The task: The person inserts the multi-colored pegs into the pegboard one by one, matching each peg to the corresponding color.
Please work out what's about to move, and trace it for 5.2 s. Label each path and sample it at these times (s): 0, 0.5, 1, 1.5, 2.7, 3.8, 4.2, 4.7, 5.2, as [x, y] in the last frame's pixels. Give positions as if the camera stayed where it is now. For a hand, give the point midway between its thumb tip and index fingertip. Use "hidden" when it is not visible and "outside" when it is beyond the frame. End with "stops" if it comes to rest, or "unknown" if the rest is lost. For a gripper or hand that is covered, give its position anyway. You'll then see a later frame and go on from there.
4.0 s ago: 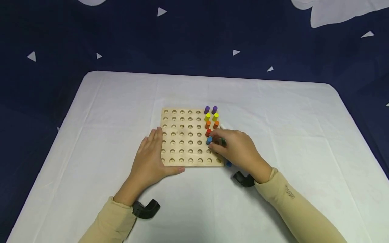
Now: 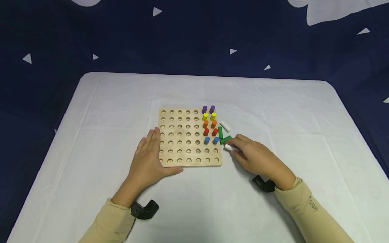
white peg: [229, 147] [223, 147] [208, 147] stops
white peg: [226, 126] [226, 126] [226, 126] [226, 126] [230, 125] [219, 147] stops
right hand: [229, 149] [222, 151] [208, 151] [208, 150] [232, 126] [218, 151] [217, 152] [227, 145] [228, 143]

